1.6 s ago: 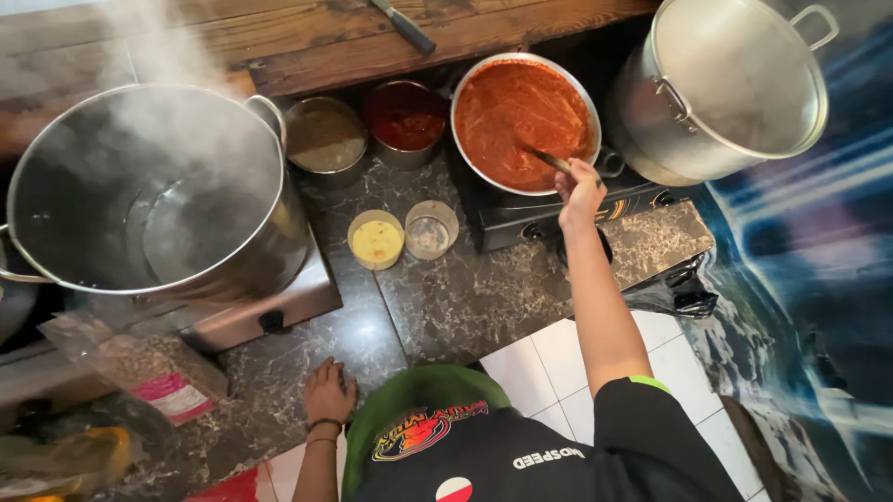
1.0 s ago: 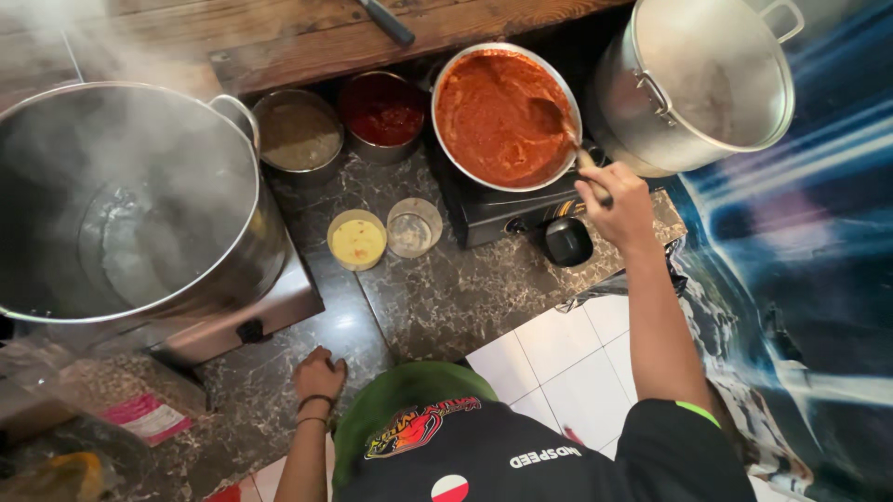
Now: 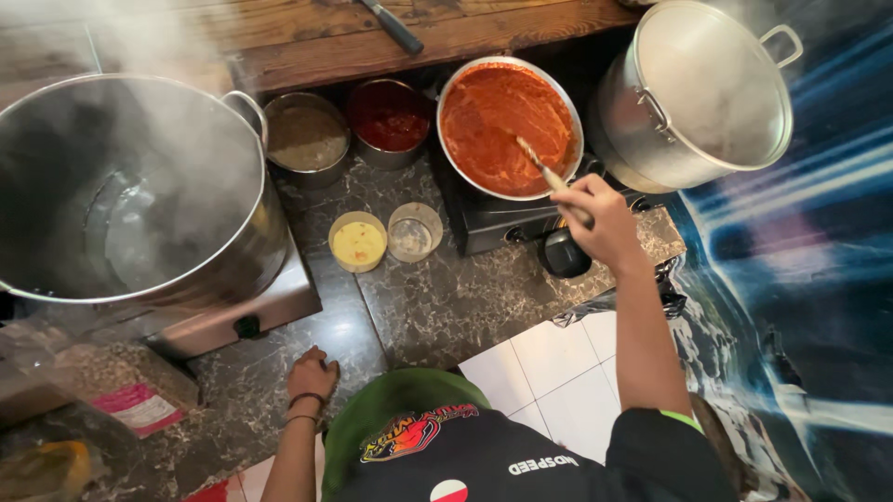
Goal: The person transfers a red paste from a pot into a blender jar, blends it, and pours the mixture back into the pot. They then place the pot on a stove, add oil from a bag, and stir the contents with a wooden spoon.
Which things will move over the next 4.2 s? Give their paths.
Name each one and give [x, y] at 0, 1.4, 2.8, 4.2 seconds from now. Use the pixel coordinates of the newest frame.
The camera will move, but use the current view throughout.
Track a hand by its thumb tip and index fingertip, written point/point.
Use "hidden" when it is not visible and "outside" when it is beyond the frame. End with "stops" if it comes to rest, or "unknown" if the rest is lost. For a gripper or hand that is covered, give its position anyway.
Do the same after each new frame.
wooden-handled sauce spoon: [541, 167] [522, 142] [550, 158] [525, 189]
left hand: [335, 361]/[323, 353] [337, 361]/[326, 353] [336, 405]/[330, 398] [126, 360]/[108, 350]
right hand: [559, 209]/[555, 197] [525, 184]/[516, 171] [564, 165]/[569, 162] [324, 415]/[325, 407]

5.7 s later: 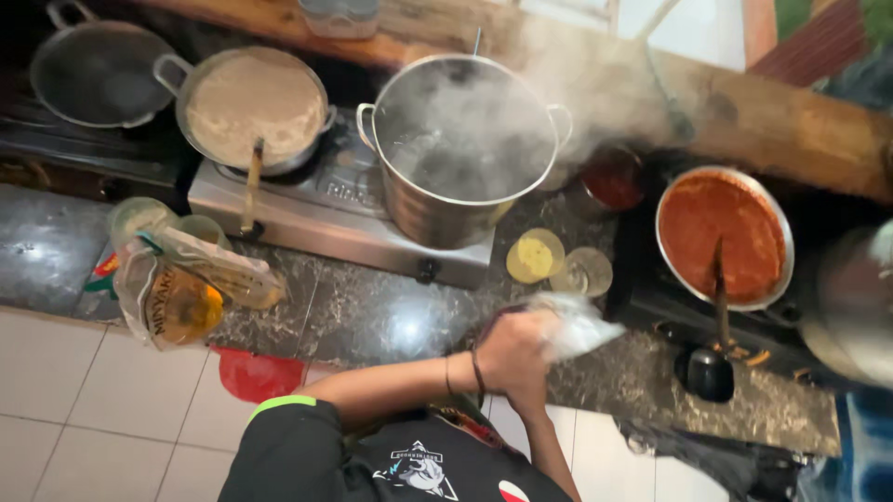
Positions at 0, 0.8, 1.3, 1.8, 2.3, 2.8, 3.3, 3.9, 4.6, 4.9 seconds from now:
clear bag of grains with pink label: [558, 332] [393, 283] [366, 265] [369, 275] [373, 306] hidden hidden hidden hidden hidden
left hand: [553, 347]/[555, 337] [390, 272]/[393, 264] [376, 266]/[362, 243] [388, 292]/[351, 267] [554, 454]/[563, 418] outside outside outside outside outside
right hand: [492, 364]/[518, 335] [441, 388]/[451, 375] [427, 385]/[433, 372] [475, 418]/[484, 402] outside outside outside outside outside outside

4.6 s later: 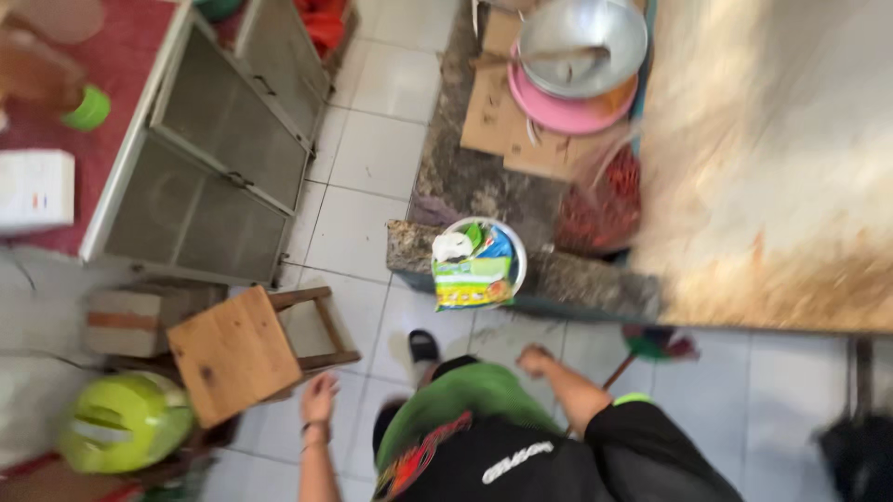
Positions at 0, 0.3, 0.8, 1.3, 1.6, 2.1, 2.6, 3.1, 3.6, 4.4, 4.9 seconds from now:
long wooden spatula: [541, 57] [541, 57] [541, 57] [545, 60] [544, 55] outside outside outside outside outside outside
left hand: [329, 362]/[333, 361] [338, 263]/[343, 272] [457, 62]/[452, 68] [510, 66]/[508, 71] [476, 138]/[488, 138] outside outside [872, 496]/[869, 481] outside outside outside
right hand: [498, 347]/[513, 358] [499, 313]/[497, 315] [423, 393]/[414, 398] [403, 361]/[395, 373] [437, 383]/[436, 392] outside outside outside outside outside outside

